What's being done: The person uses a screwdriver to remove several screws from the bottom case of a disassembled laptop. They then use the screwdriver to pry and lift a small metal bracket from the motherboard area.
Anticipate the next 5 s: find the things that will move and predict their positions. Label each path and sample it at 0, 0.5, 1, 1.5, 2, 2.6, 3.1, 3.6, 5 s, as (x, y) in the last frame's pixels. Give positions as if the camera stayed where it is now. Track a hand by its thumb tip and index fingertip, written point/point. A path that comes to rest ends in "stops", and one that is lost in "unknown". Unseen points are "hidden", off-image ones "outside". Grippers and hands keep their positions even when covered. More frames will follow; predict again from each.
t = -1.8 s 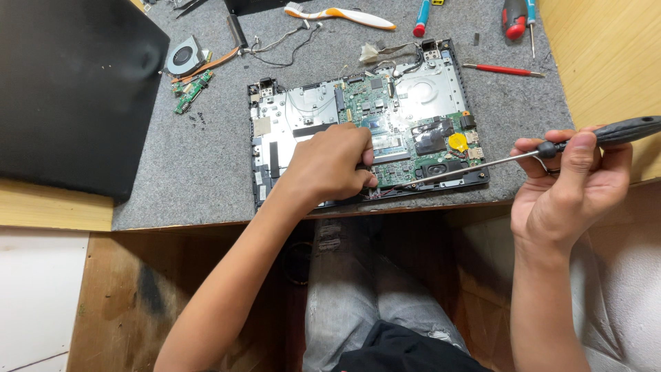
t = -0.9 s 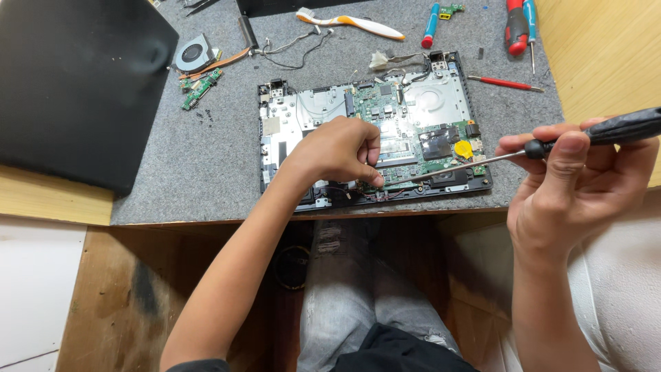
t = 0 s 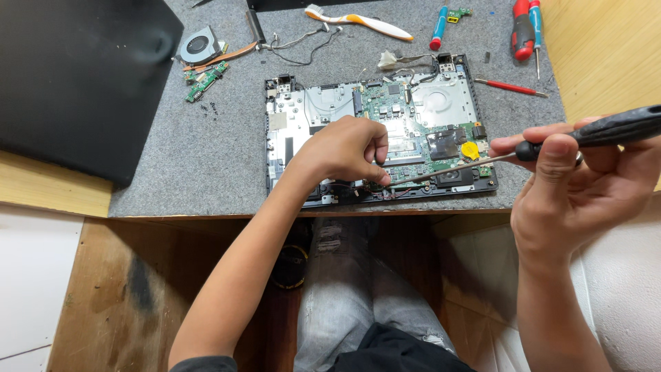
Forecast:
long screwdriver with black handle: (526, 152) (461, 116) (432, 123) (439, 97) (449, 99) (425, 95) (446, 131) (436, 127) (436, 109)
left hand: (386, 186)/(376, 163) (396, 139)/(393, 127) (416, 142)/(418, 139) (437, 124)/(438, 88) (459, 127)/(441, 95) (428, 119)/(438, 54) (448, 148)/(447, 94) (434, 150)/(429, 91) (439, 139)/(415, 89)
right hand: (562, 135)/(587, 135) (431, 118)/(503, 95) (443, 134)/(460, 4) (414, 97)/(484, 26) (422, 91)/(456, 34) (469, 106)/(483, 3) (414, 127)/(520, 85) (449, 133)/(421, 73) (474, 36)/(452, 28)

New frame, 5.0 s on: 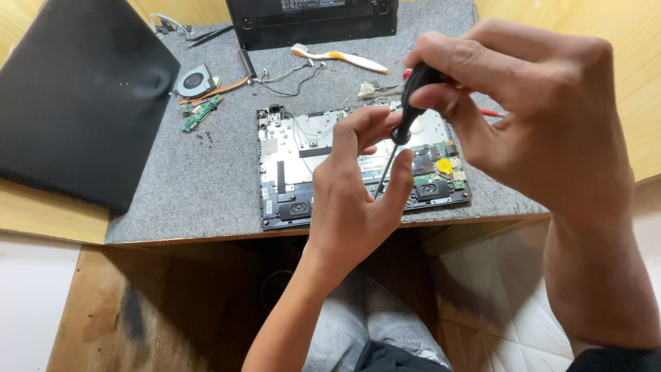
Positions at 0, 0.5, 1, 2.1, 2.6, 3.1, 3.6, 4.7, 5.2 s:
long screwdriver with black handle: (403, 130) (422, 147) (434, 129) (481, 148) (485, 156) (483, 157) (480, 157) stops
left hand: (408, 155)/(385, 114) (438, 148)/(417, 123) (347, 179)/(332, 140) (239, 149)/(242, 151) (345, 170)/(348, 170) (345, 167)/(348, 167) stops
right hand: (427, 73)/(408, 68) (437, 109)/(442, 80) (412, 125)/(456, 63) (502, 136)/(538, 134) (506, 143)/(544, 139) (504, 143)/(543, 141) (502, 144)/(544, 142) (500, 148)/(543, 150) (501, 152)/(545, 150)

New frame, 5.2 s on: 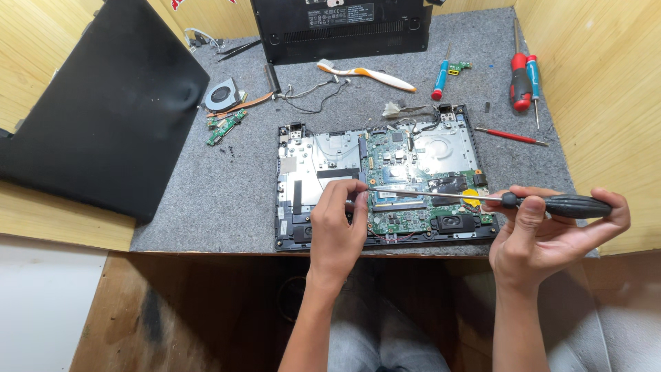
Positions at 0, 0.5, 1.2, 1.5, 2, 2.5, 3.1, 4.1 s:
long screwdriver with black handle: (508, 200) (507, 201) (507, 203) (508, 203) (508, 200) (515, 194) (456, 180) (377, 173)
left hand: (363, 195)/(364, 188) (362, 195)/(364, 188) (362, 197)/(365, 189) (362, 198)/(365, 190) (365, 201)/(370, 191) (350, 206)/(348, 188) (354, 235)/(352, 224) (343, 229)/(343, 213)
right hand: (535, 194)/(588, 196) (533, 194)/(586, 197) (534, 195)/(587, 198) (535, 196)/(590, 200) (533, 193)/(587, 195) (544, 183)/(603, 178) (472, 157)/(563, 97) (364, 176)/(401, 112)

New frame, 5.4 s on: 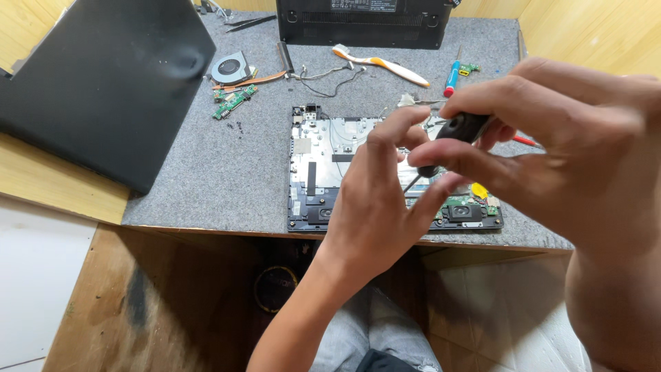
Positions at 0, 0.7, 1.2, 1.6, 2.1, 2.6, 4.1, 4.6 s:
long screwdriver with black handle: (439, 155) (440, 149) (447, 166) (439, 160) (429, 151) (430, 148) (529, 159) (523, 181)
left hand: (462, 178)/(418, 113) (435, 175)/(416, 99) (463, 184)/(430, 121) (441, 170)/(430, 117) (437, 160)/(427, 101) (431, 170)/(421, 108) (239, 132)/(241, 135) (367, 138)/(370, 136)
right hand: (415, 153)/(440, 109) (462, 141)/(460, 115) (443, 166)/(465, 122) (492, 104)/(446, 117) (453, 104)/(443, 101) (436, 135)/(438, 108) (561, 171)/(567, 174) (558, 192)/(561, 192)

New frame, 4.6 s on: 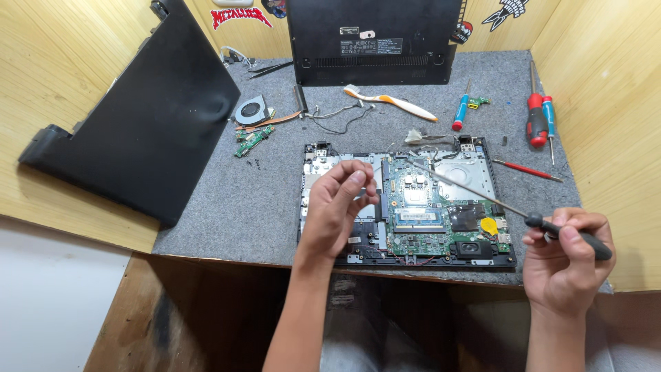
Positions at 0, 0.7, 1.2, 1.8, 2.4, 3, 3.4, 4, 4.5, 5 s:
long screwdriver with black handle: (529, 217) (524, 230) (524, 229) (517, 229) (571, 208) (573, 152) (528, 120) (482, 96) (484, 96) (473, 101)
tiny dark screw: hidden (393, 180) (394, 182) (384, 178) (424, 187) (431, 176) (410, 161) (387, 149) (390, 151) (387, 155)
left hand: (362, 178)/(366, 176) (390, 182)/(391, 178) (390, 183)/(393, 181) (380, 185)/(386, 179) (386, 201)/(392, 199) (408, 220)/(398, 194) (408, 217)/(391, 184) (400, 208)/(386, 177) (401, 197)/(386, 168) (400, 197)/(386, 169)
right hand: (567, 230)/(570, 230) (559, 241)/(567, 240) (560, 238)/(566, 240) (547, 241)/(557, 240) (623, 207)/(632, 204) (624, 127)/(641, 131) (564, 86)/(579, 93) (507, 61)/(519, 67) (511, 61)/(519, 67) (496, 69)/(506, 73)

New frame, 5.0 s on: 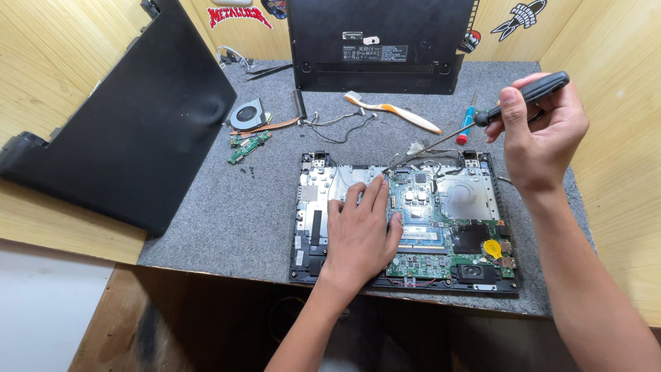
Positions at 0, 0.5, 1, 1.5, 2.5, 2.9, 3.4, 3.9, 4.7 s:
long screwdriver with black handle: (480, 119) (435, 104) (427, 80) (419, 88) (408, 97) (431, 80) (434, 79) (432, 81) (441, 75)
left hand: (399, 215)/(385, 184) (397, 217)/(385, 185) (391, 209)/(382, 183) (389, 207)/(378, 179) (381, 199)/(376, 176) (375, 172)/(378, 160) (378, 172)/(380, 171) (376, 169)/(379, 170) (369, 164)/(369, 162)
right hand: (506, 87)/(516, 91) (427, 85)/(460, 76) (410, 52)/(454, 49) (402, 60)/(436, 56) (390, 76)/(437, 65) (417, 47)/(456, 50) (420, 45)/(458, 46) (417, 48)/(456, 49) (428, 41)/(469, 53)

